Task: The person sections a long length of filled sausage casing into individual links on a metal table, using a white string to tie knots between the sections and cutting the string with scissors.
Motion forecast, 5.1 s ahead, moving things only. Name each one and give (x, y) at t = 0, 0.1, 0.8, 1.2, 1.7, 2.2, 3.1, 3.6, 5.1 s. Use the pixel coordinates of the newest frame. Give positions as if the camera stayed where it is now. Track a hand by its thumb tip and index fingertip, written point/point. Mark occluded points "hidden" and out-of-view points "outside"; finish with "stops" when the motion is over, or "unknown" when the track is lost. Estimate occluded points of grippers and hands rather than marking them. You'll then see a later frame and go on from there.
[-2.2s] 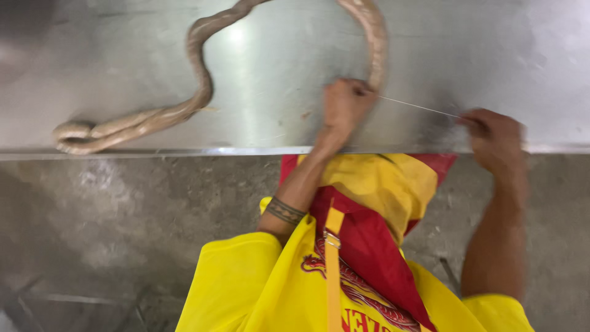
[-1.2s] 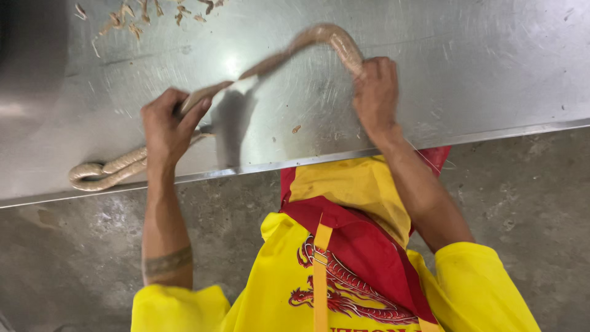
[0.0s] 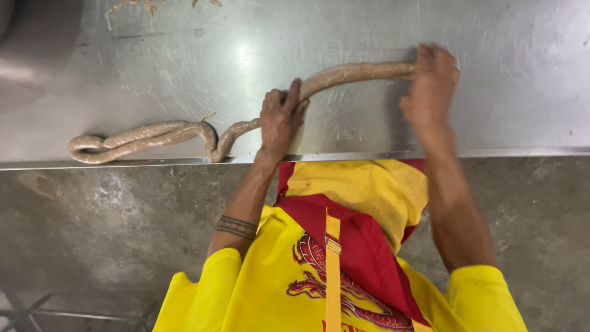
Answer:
long filled sausage casing: (235, 132) (233, 125) (247, 124) (242, 125) (240, 128) (241, 127) (248, 128) (244, 129) (244, 123)
white string: (443, 129) (443, 129) (443, 129) (463, 113) (477, 61) (435, 122) (460, 70) (430, 155) hidden
left hand: (310, 101)/(300, 76) (303, 107)/(295, 88) (406, 91)/(411, 64) (405, 47)/(413, 26) (387, 57)/(397, 12) (392, 43)/(394, 26) (378, 66)/(385, 11) (371, 55)/(371, 30) (352, 92)/(365, 75)
right hand: (406, 75)/(411, 46) (331, 85)/(336, 47) (449, 76)/(483, 43) (511, 184)/(504, 183) (567, 69)/outside (465, 209)/(474, 182) (474, 71)/(525, 44) (494, 266)/(487, 260) (539, 217)/(555, 204)

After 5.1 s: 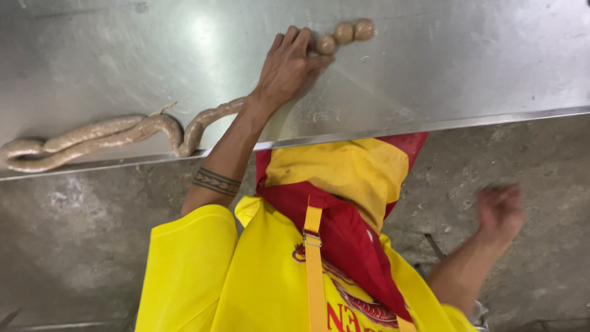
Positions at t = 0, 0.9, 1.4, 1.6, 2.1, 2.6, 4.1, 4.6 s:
long filled sausage casing: (205, 118) (209, 119) (209, 120) (209, 124) (212, 121) (211, 124) (226, 85) (231, 87)
white string: hidden (360, 129) (349, 67) (298, 102) (388, 151) (368, 126) (417, 41) (396, 139)
left hand: (318, 75)/(330, 55) (302, 72)/(320, 64) (297, 83)/(276, 41) (292, 70)/(281, 55) (297, 83)/(308, 78) (294, 96)/(303, 76) (323, 48)/outside (324, 46)/(327, 26)
right hand: (505, 185)/(519, 170) (456, 242)/(446, 232) (378, 53)/(393, 31) (304, 160)/(301, 111) (467, 217)/(462, 201) (478, 166)/(485, 148) (479, 33)/(494, 23) (464, 226)/(461, 221)

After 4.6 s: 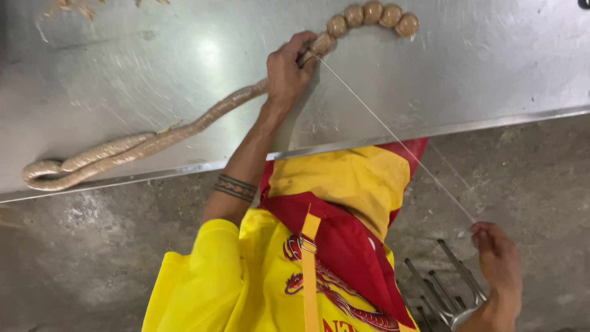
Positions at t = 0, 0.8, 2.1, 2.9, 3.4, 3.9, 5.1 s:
long filled sausage casing: (226, 105) (218, 106) (227, 108) (232, 107) (220, 105) (229, 109) (207, 113)
white string: (398, 140) hidden (397, 116) (389, 69) (391, 147) (381, 59) (356, 92)
left hand: (315, 56)/(316, 36) (315, 68)/(313, 63) (317, 73)/(338, 57) (320, 46)/(309, 23) (319, 56)/(319, 18) (311, 39)/(313, 40) (185, 144)/(174, 135)
right hand: (476, 225)/(472, 220) (356, 62)/(351, 36) (432, 14)/outside (419, 43)/(441, 23) (469, 239)/(464, 237) (428, 37)/(460, 10) (479, 108)/(496, 91)

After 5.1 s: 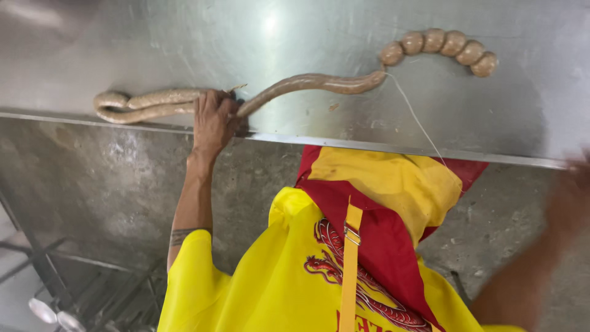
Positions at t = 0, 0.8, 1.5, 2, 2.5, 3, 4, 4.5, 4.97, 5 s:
long filled sausage casing: (272, 92) (315, 68) (334, 76) (342, 54) (346, 63) (335, 63) (331, 67) (306, 81) (326, 72) (328, 74)
white string: (415, 115) hidden hidden (486, 124) (518, 99) (427, 130) (448, 139) (429, 151) hidden hidden
left hand: (243, 114)/(237, 103) (292, 93)/(286, 82) (305, 94)/(294, 83) (456, 50)/(468, 49) (445, 57)/(488, 17) (445, 36)/(447, 20) (422, 38)/(425, 18) (404, 52)/(419, 48) (402, 54)/(412, 16) (402, 52)/(410, 16)
right hand: (540, 163)/(564, 151) (438, 62)/(461, 28) (487, 38)/(515, 10) (582, 231)/outside outside (444, 196)/(455, 181) (389, 125)/(433, 80) (518, 294)/(514, 279) (463, 66)/(485, 33) (427, 75)/(446, 43)

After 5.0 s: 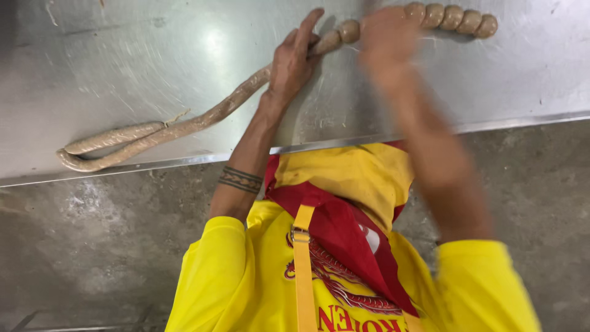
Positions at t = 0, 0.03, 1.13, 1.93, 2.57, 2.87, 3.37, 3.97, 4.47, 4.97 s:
long filled sausage casing: (254, 84) (257, 85) (235, 97) (241, 93) (233, 91) (228, 96) (234, 101) (222, 101) (254, 75) (239, 67)
white string: hidden hidden (380, 141) (337, 117) (367, 114) (381, 89) (335, 49) (364, 123) (368, 56) (344, 133)
left hand: (322, 50)/(317, 13) (322, 47)/(317, 13) (315, 51)/(323, 45) (289, 47)/(283, 33) (295, 63)/(300, 57) (290, 64)/(302, 49) (274, 56)/(261, 33) (274, 70)/(285, 65) (264, 77)/(234, 46) (248, 66)/(252, 47)
right hand: (383, 47)/(395, 12) (354, 64)/(362, 29) (456, 231)/(453, 228) (357, 164)/(362, 137) (452, 230)/(441, 225) (553, 195)/(554, 178) (290, 80)/(289, 67) (487, 207)/(491, 194) (319, 33)/outside (478, 240)/(465, 236)

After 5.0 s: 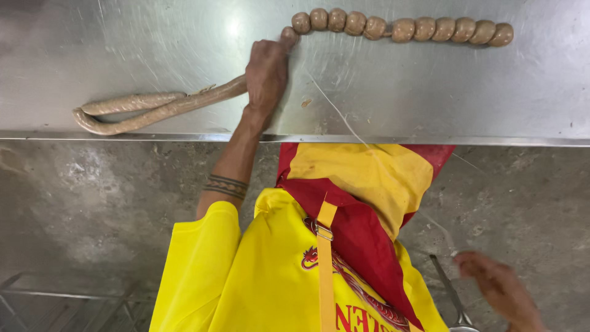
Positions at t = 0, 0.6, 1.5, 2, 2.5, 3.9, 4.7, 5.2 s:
long filled sausage casing: (272, 57) (288, 45) (290, 73) (270, 50) (289, 98) (303, 49) (270, 23) (258, 41)
white string: (360, 138) (390, 116) (420, 95) (351, 129) (388, 130) (411, 73) (369, 145) (353, 128)
left hand: (282, 57)/(290, 38) (287, 60)/(301, 49) (277, 85)/(286, 78) (270, 62)/(274, 70) (282, 79)/(285, 74) (290, 61)/(283, 21) (266, 31)/(277, 17) (253, 62)/(244, 39)
right hand: (480, 264)/(467, 259) (538, 222)/(554, 211) (349, 38)/outside (429, 197)/(421, 182) (533, 188)/(526, 176) (514, 41)/(551, 25) (488, 237)/(483, 232) outside

